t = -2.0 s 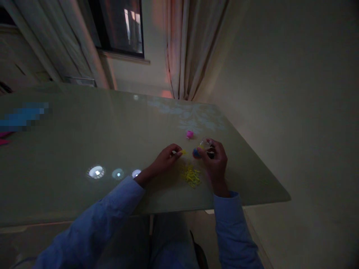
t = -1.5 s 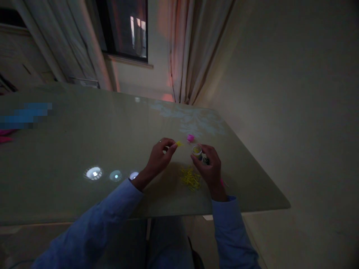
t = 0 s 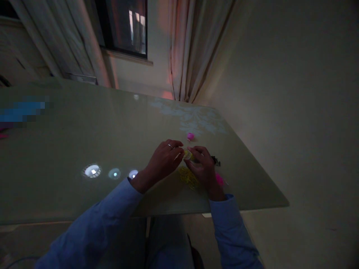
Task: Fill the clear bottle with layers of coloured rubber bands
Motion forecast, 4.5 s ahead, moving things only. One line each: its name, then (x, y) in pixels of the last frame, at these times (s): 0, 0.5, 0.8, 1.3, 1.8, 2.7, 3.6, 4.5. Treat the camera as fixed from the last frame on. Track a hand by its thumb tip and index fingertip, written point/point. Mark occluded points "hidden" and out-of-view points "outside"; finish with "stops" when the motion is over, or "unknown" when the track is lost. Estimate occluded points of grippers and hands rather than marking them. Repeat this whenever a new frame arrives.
small clear bottle: (191, 156) (191, 157) (191, 157) (196, 155) (191, 156) (178, 145) (182, 148) (183, 149)
left hand: (183, 153)/(183, 153) (184, 155)/(187, 154) (184, 154)/(190, 151) (186, 159)/(189, 145) (191, 170)/(190, 148) (180, 151)/(177, 141) (181, 155)/(179, 145) (183, 156)/(182, 146)
right hand: (187, 159)/(186, 148) (185, 160)/(186, 149) (185, 159)/(187, 149) (200, 152)/(201, 144) (192, 160)/(196, 148) (195, 155)/(197, 146) (200, 186)/(198, 173) (201, 179)/(197, 177)

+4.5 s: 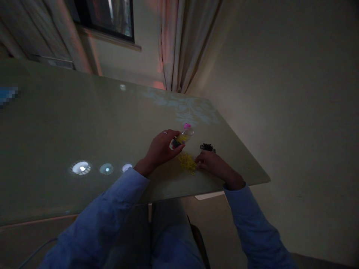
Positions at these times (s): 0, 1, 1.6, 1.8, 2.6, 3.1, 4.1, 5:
small clear bottle: (182, 138) (183, 139) (182, 140) (183, 141) (184, 144) (183, 143) (186, 141) (196, 147)
pinch of yellow rubber bands: (195, 164) (195, 157) (197, 150) (201, 144) (195, 141) (189, 139) hidden hidden
left hand: (182, 145)/(181, 135) (182, 145)/(181, 137) (181, 146)/(181, 137) (181, 146)/(181, 137) (181, 149)/(183, 140) (183, 149)/(183, 141) (187, 147)/(186, 140) (185, 149)/(184, 135)
right hand: (198, 166)/(195, 164) (199, 156)/(198, 158) (200, 151)/(199, 152) (203, 147)/(202, 147) (197, 143)/(195, 143) (192, 139)/(191, 143) (191, 146)/(192, 135) (195, 145)/(201, 138)

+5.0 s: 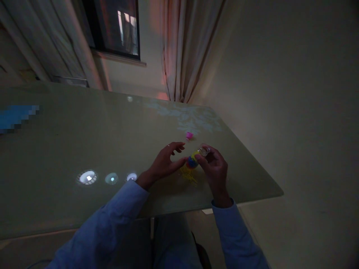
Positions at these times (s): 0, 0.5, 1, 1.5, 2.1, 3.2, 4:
small clear bottle: (197, 157) (208, 155) (206, 155) (205, 156) (205, 156) (204, 154) (195, 157)
pinch of yellow rubber bands: hidden hidden hidden hidden (187, 167) (185, 153) (187, 153)
left hand: (186, 159)/(185, 145) (178, 168)/(186, 163) (180, 169)/(188, 164) (183, 168)/(186, 169) (184, 164)/(185, 165) (180, 150)/(180, 154) (182, 149)/(183, 151)
right hand: (197, 155)/(202, 148) (208, 151)/(214, 145) (203, 154)/(210, 148) (203, 154)/(210, 148) (203, 154)/(209, 148) (198, 154)/(204, 147) (191, 157)/(192, 149)

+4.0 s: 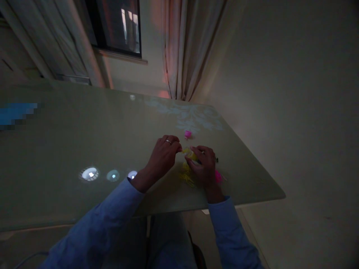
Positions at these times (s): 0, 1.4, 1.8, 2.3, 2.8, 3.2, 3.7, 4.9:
small clear bottle: (192, 155) (194, 157) (195, 156) (195, 151) (194, 154) (193, 155) (190, 156) (162, 138)
left hand: (179, 147)/(180, 150) (186, 149)/(189, 150) (190, 150)/(192, 149) (190, 154)/(192, 142) (194, 165)/(190, 144) (193, 168)/(191, 142) (191, 166)/(191, 153) (165, 146)/(162, 137)
right hand: (188, 155)/(189, 147) (186, 156)/(190, 146) (186, 156)/(191, 147) (191, 154)/(195, 145) (197, 153)/(198, 145) (193, 156)/(195, 146) (191, 157)/(194, 147) (190, 180)/(195, 173)

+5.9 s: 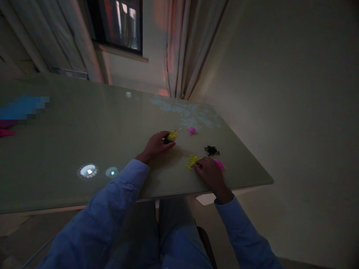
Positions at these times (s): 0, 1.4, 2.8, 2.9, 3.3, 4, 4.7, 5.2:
small clear bottle: (172, 136) (182, 147) (182, 147) (182, 147) (181, 146) (183, 144) (187, 143) (188, 146)
pinch of yellow rubber bands: (193, 164) (197, 134) (190, 141) (189, 142) (187, 142) hidden hidden hidden
left hand: (173, 144)/(172, 135) (180, 154)/(181, 146) (181, 155)/(181, 145) (180, 155)/(181, 145) (181, 154)/(181, 145) (186, 154)/(187, 146) (190, 156)/(188, 148) (189, 159)/(189, 148)
right hand: (196, 164)/(195, 168) (198, 135)/(196, 137) (191, 141)/(193, 143) (191, 142)/(193, 144) (189, 141)/(187, 143) (194, 137)/(190, 133) (186, 146)/(194, 133) (186, 147)/(192, 138)

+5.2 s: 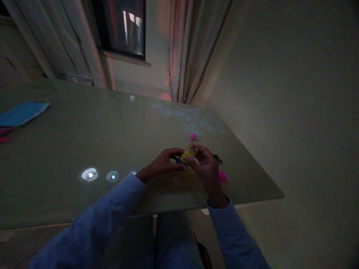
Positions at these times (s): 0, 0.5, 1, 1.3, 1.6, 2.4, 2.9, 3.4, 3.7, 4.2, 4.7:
small clear bottle: (187, 155) (211, 155) (205, 148) (203, 149) (203, 150) (204, 150) (196, 151) stops
pinch of yellow rubber bands: hidden hidden hidden hidden (191, 167) (189, 154) (190, 149) (190, 151) (191, 152) (191, 151) hidden
left hand: (188, 170)/(189, 157) (188, 178)/(190, 164) (191, 175)/(192, 163) (191, 172)/(190, 168) (189, 168)/(188, 170) (190, 153)/(186, 158) (189, 147)/(186, 149) (183, 152)/(186, 154) (181, 150)/(191, 150) (188, 149)/(188, 150) (194, 162)/(191, 157)
right hand: (186, 158)/(192, 147) (212, 152)/(218, 145) (204, 146)/(212, 140) (202, 148)/(209, 141) (202, 148)/(209, 141) (201, 150)/(207, 142) (192, 153)/(194, 144) (189, 155)/(187, 147) (189, 155)/(189, 146) stops

